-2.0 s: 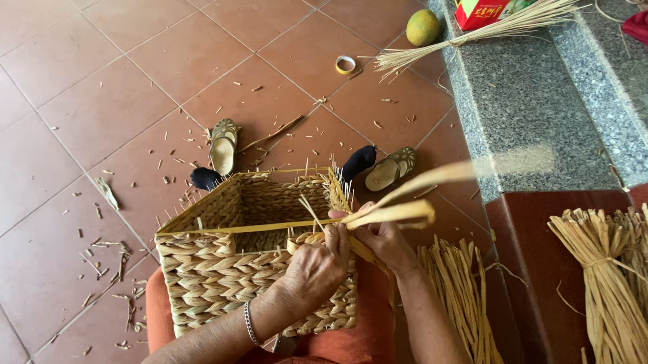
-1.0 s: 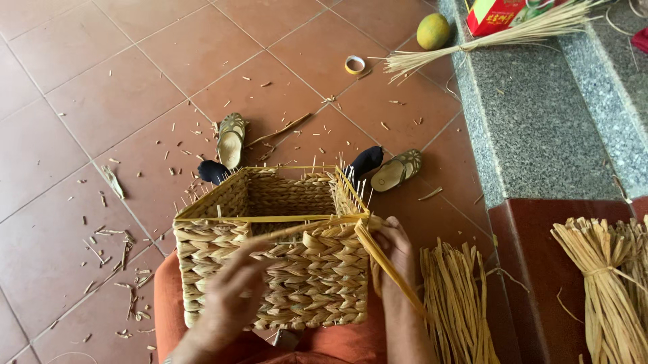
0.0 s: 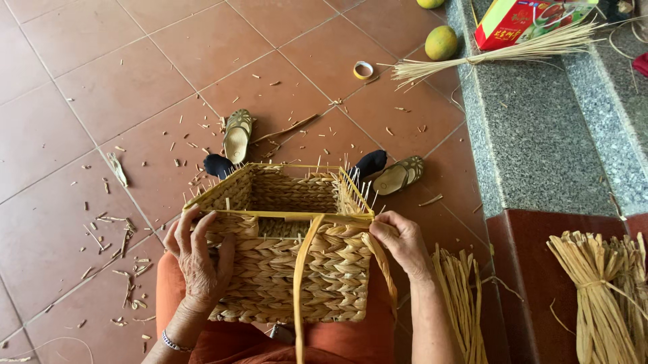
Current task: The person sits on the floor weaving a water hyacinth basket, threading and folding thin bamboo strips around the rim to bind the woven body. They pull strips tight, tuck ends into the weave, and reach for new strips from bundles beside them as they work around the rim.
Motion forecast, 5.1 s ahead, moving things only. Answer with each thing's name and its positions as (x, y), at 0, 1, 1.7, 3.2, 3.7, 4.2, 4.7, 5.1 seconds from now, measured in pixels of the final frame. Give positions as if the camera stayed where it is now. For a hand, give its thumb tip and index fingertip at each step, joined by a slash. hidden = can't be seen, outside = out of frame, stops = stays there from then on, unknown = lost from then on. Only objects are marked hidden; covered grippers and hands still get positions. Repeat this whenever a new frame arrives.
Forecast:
woven water hyacinth basket: (281, 246) (274, 245) (287, 247) (197, 205) (267, 233) (251, 217) (248, 220) (243, 219)
long golden water hyacinth strand: (300, 273) (461, 252) (471, 244) (215, 182) (258, 224) (224, 210) (234, 215) (186, 206)
orange-brown water hyacinth strand: (385, 268) (393, 266) hidden (214, 245) (228, 302) (212, 281) (216, 282) (202, 282)
left hand: (227, 238)/(212, 213) (275, 249)/(279, 224) (377, 220)/(385, 220) (111, 177)/(121, 154) (162, 236)/(166, 224) (167, 217)/(172, 204) (180, 227)/(182, 213) (174, 222)/(171, 212)
right hand: (373, 226)/(372, 226) (491, 252)/(485, 249) (420, 222)/(420, 216) (298, 173)/(307, 183) (343, 207)/(357, 207) (241, 220)/(240, 208) (211, 212)/(212, 211) (210, 203)/(209, 197)

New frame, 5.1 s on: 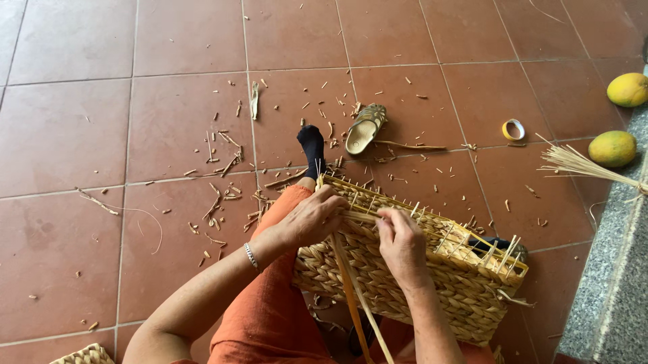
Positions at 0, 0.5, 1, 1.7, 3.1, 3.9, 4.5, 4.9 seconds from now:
long golden water hyacinth strand: (373, 219) (349, 224) hidden hidden hidden hidden hidden hidden
orange-brown water hyacinth strand: (351, 300) (348, 299) (351, 298) hidden (397, 284) (394, 288) (392, 292) (388, 290)
left hand: (341, 219)/(345, 209) (325, 218)/(327, 212) (336, 201)/(344, 194) (344, 226)/(354, 214) (350, 213)/(359, 198) (354, 223)/(372, 215) (367, 227)/(373, 214) (358, 221)/(358, 218)
right hand: (377, 220)/(380, 214) (356, 226)/(363, 229) (341, 255)/(356, 248) (362, 231)/(360, 224) (403, 261)/(406, 265) (382, 243)/(388, 241) (389, 231)/(391, 229) (384, 234)/(396, 240)

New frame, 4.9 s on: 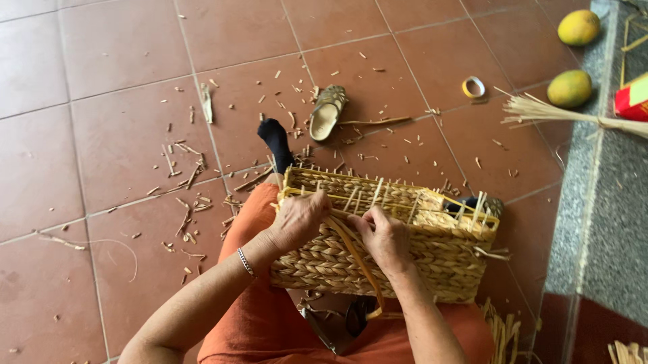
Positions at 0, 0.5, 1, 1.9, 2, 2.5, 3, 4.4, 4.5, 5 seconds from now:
woven water hyacinth basket: (383, 239) (368, 240) (372, 243) (400, 239) (398, 240) (397, 225) stops
orange-brown water hyacinth strand: (367, 271) (357, 274) (344, 271) (378, 268) (374, 263) hidden hidden hidden hidden hidden
pale tan water hyacinth strand: hidden hidden hidden (479, 271) (465, 245) (427, 224) (434, 226) hidden hidden (413, 223)
left hand: (326, 208)/(324, 205) (319, 218)/(321, 212) (326, 202)/(323, 201) (332, 215)/(335, 206) (330, 217)/(334, 213) (332, 226)/(334, 215) (337, 195)/(347, 168) (344, 209)/(347, 206) (348, 198)/(344, 196) (356, 194)/(355, 189)
right hand: (353, 217)/(367, 220) (566, 313)/(557, 315) (521, 319)/(520, 313) (463, 264)/(468, 260) (403, 248)/(407, 243) (347, 206)/(353, 204) (356, 224)/(372, 214) (366, 202)/(378, 205) (368, 207)/(377, 211) (432, 233)/(442, 245)

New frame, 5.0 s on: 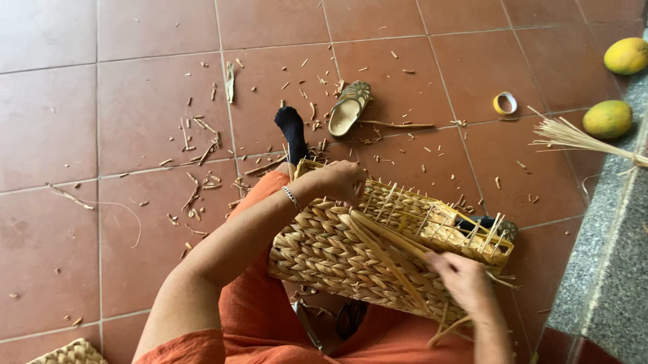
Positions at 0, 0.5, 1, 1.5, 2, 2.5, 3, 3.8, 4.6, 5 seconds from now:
pale tan water hyacinth strand: (410, 246) (455, 267) (463, 274) (491, 286) (484, 283) (442, 262) (469, 289) (478, 290) (466, 282) (455, 280)
left hand: (353, 205)/(354, 198) (347, 210)/(358, 199) (352, 216)/(367, 213) (369, 220)/(367, 211) (355, 215)/(352, 213) (355, 207)/(370, 195) (373, 214)/(380, 211) (377, 233)/(381, 217) (372, 210)/(368, 210) (374, 216)/(382, 200)
right hand: (430, 259)/(439, 274) (368, 255)/(383, 243) (387, 230)/(391, 226) (388, 222)/(388, 216) (374, 228)/(389, 233) (443, 267)/(457, 278) (393, 251)/(392, 239) (408, 224)/(404, 220) (391, 231)/(403, 232) (453, 288)/(466, 293)

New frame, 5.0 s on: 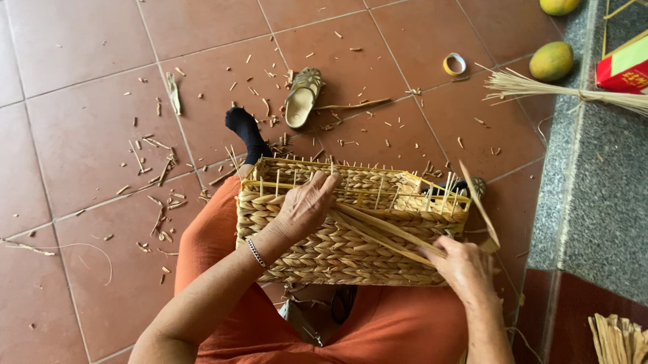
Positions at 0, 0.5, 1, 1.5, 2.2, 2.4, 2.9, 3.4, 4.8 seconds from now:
pale tan water hyacinth strand: (420, 243) (433, 240) (454, 247) (437, 270) (434, 227) (437, 228) (436, 250) (418, 235) (431, 109)
left hand: (331, 197)/(334, 180) (328, 198)/(329, 190) (328, 191)/(331, 183) (338, 204)/(349, 192) (348, 213)/(352, 189) (340, 212)/(345, 204) (344, 197)/(349, 190) (347, 202)/(345, 185) (358, 197)/(347, 193)
right hand: (423, 251)/(435, 252) (515, 256)/(519, 264) (451, 287)/(463, 284) (376, 227)/(374, 223) (371, 202)/(375, 198) (361, 207)/(370, 200) (389, 224)/(400, 232) (382, 266)/(392, 245) (369, 198)/(368, 196)

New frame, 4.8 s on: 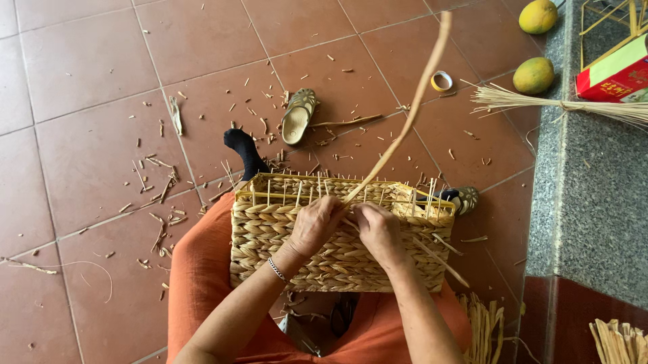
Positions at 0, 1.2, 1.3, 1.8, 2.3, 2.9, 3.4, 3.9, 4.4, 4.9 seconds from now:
pale tan water hyacinth strand: (408, 126) (325, 168) (324, 168) (298, 162) (295, 221) (302, 203) (305, 202) (328, 202) (375, 211) (385, 226)
left hand: (345, 210)/(334, 206) (337, 221)/(346, 213) (338, 223)/(347, 217) (340, 199)/(336, 196) (342, 210)/(341, 201) (241, 202)/(236, 192) (243, 198)/(240, 196) (297, 211)/(290, 188) (332, 218)/(343, 207) (253, 206)/(248, 189)
right hand: (356, 210)/(355, 208) (354, 213)/(346, 210) (351, 212)/(345, 206) (351, 211)/(346, 206) (354, 209)/(353, 203) (361, 216)/(363, 211) (379, 213)/(375, 214) (362, 207)/(365, 218) (393, 218)/(385, 222) (423, 221)/(411, 227)

